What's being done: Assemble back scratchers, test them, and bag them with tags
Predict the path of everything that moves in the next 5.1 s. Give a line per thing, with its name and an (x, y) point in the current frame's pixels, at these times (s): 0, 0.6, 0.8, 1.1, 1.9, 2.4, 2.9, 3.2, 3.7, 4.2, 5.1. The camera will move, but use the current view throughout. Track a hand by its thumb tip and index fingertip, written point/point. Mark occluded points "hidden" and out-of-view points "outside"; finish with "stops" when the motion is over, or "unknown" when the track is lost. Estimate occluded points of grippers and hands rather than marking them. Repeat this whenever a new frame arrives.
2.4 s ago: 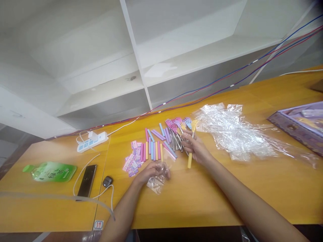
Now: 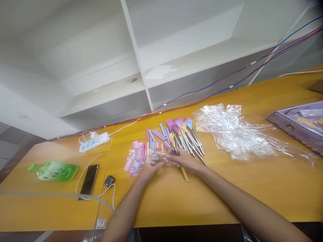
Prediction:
assembled yellow back scratcher: (179, 158) (179, 160) (180, 159) (183, 154) (173, 147) (173, 152) (174, 152) (173, 152) (173, 153) (173, 153) (170, 154)
clear plastic bag: (153, 157) (152, 161) (150, 161) (142, 157) (141, 157) (141, 156) (142, 156) (142, 157) (143, 156) (144, 156) (147, 151)
left hand: (164, 164)/(160, 149) (169, 170)/(163, 155) (165, 165)/(160, 154) (157, 157)/(152, 149) (156, 155)/(150, 149) (156, 157)/(150, 149) (158, 158)/(151, 149) (156, 156)/(150, 149) (157, 156)/(152, 149) (161, 158)/(155, 150) (159, 156)/(157, 150)
right hand: (166, 157)/(169, 157) (165, 160)/(168, 158) (167, 153)/(169, 152) (174, 144)/(175, 146) (173, 147)/(171, 154) (171, 151)/(170, 152) (171, 152)/(169, 152) (171, 153)/(169, 152) (172, 153)/(169, 153) (171, 154)/(169, 153) (170, 154)/(171, 156)

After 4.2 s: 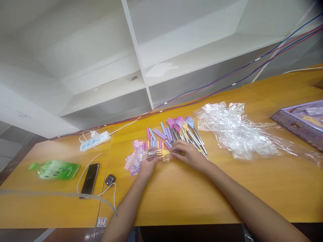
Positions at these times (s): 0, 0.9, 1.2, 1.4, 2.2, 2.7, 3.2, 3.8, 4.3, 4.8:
assembled yellow back scratcher: (174, 153) (171, 153) (169, 155) (164, 150) (155, 153) (146, 152) (146, 148) (147, 145) stops
clear plastic bag: (145, 155) (147, 150) (148, 149) (143, 146) (137, 146) (138, 149) (142, 145) (144, 143) stops
left hand: (161, 157)/(156, 149) (160, 155)/(158, 149) (159, 154)/(157, 150) (151, 150)/(149, 148) (157, 154)/(153, 150) (158, 154)/(153, 150) (167, 162)/(163, 155) (167, 162)/(163, 154) (161, 160)/(163, 156) (156, 154)/(157, 152)
right hand: (172, 153)/(169, 153) (171, 154)/(172, 155) (169, 158)/(170, 156) (173, 155)/(170, 151) (168, 159)/(164, 156) (169, 162)/(165, 161) (167, 164)/(163, 162) (167, 164)/(163, 161) (167, 163)/(164, 162) (168, 164)/(163, 163)

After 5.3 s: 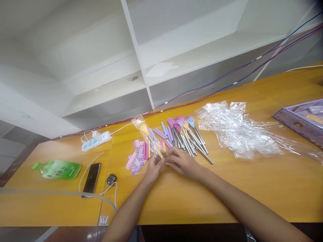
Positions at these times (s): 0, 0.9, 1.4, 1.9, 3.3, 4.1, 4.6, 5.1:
assembled yellow back scratcher: (152, 141) (153, 143) (153, 143) (154, 144) (172, 167) (168, 185) stops
clear plastic bag: (150, 139) (151, 141) (152, 141) (152, 143) (171, 168) (166, 183) stops
left hand: (165, 158)/(166, 152) (169, 162)/(168, 156) (169, 162)/(169, 158) (169, 163)/(168, 165) (162, 157)/(162, 158) (153, 151)/(153, 148) (154, 151)/(155, 149) (153, 150)/(154, 151)
right hand: (168, 162)/(166, 162) (168, 158)/(168, 154) (167, 161)/(168, 168) (167, 160)/(169, 170) (166, 157)/(169, 160) (162, 174)/(165, 176) (162, 176)/(166, 177) (162, 176)/(167, 178)

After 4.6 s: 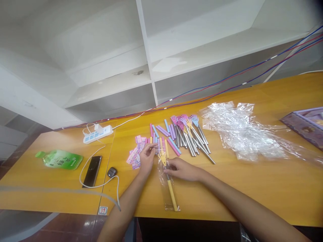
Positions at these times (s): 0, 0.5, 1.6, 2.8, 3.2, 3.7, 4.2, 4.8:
assembled yellow back scratcher: (168, 181) (169, 181) (166, 187) (165, 187) (163, 189) (165, 187) (167, 189) (167, 190)
clear plastic bag: (167, 179) (167, 180) (162, 186) (162, 186) (159, 187) (163, 186) (163, 187) (164, 189)
pink paper tag: hidden hidden hidden (159, 136) (170, 144) (172, 144) (171, 144) (170, 148)
left hand: (156, 147)/(157, 145) (155, 146)/(156, 146) (161, 150)/(158, 141) (161, 152)/(157, 140) (165, 155)/(162, 141) (165, 155)/(164, 143) (164, 157)/(164, 144) (164, 158)/(166, 144)
right hand: (163, 172)/(167, 173) (163, 172)/(168, 174) (157, 134)/(159, 138) (158, 136)/(159, 133) (174, 141)/(173, 140) (176, 142)/(174, 140) (176, 142)/(173, 141) (174, 145)/(168, 143)

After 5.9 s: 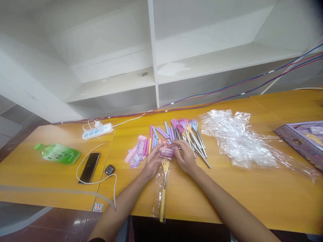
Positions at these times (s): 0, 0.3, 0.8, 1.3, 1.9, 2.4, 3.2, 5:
assembled yellow back scratcher: (164, 189) (163, 188) (163, 188) (163, 187) (158, 184) (161, 187) (164, 188) outside
clear plastic bag: (161, 187) (161, 186) (160, 187) (160, 186) (156, 183) (159, 185) (161, 187) outside
left hand: (163, 160)/(164, 144) (161, 159)/(163, 143) (162, 159)/(163, 144) (164, 154)/(163, 143) (161, 152)/(161, 150) (162, 152)/(161, 151) (159, 150)/(160, 153) (157, 149)/(159, 156)
right hand: (175, 147)/(171, 142) (176, 147)/(170, 146) (172, 150)/(167, 148) (171, 146)/(169, 146) (167, 153)/(162, 152) (167, 154)/(165, 155) (163, 153)/(168, 157) outside

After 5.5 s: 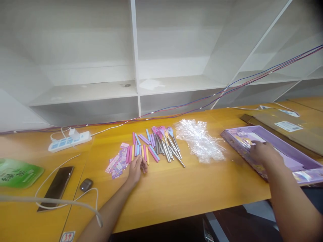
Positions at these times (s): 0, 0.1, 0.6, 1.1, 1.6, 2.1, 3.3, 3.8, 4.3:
assembled yellow back scratcher: (248, 145) (249, 146) (253, 155) stops
clear plastic bag: (247, 145) (247, 146) (252, 154) stops
yellow handle grip: (147, 156) (147, 156) (147, 156) (147, 156) (148, 162) (149, 167) (154, 157) stops
left hand: (142, 156)/(145, 164) (143, 156)/(145, 164) (145, 158)/(146, 164) (148, 164)/(152, 162) (150, 165)/(150, 162) (150, 165)/(152, 166) (151, 163)/(154, 160) (151, 163)/(155, 162) (150, 162)/(152, 161)
right hand: (252, 141)/(251, 142) (242, 139)/(240, 138) (181, 142)/(183, 145) (172, 145)/(173, 146) (175, 147)/(178, 148) (175, 145)/(177, 144) (176, 142)/(175, 138) (177, 143)/(176, 141) (176, 144)/(175, 143)

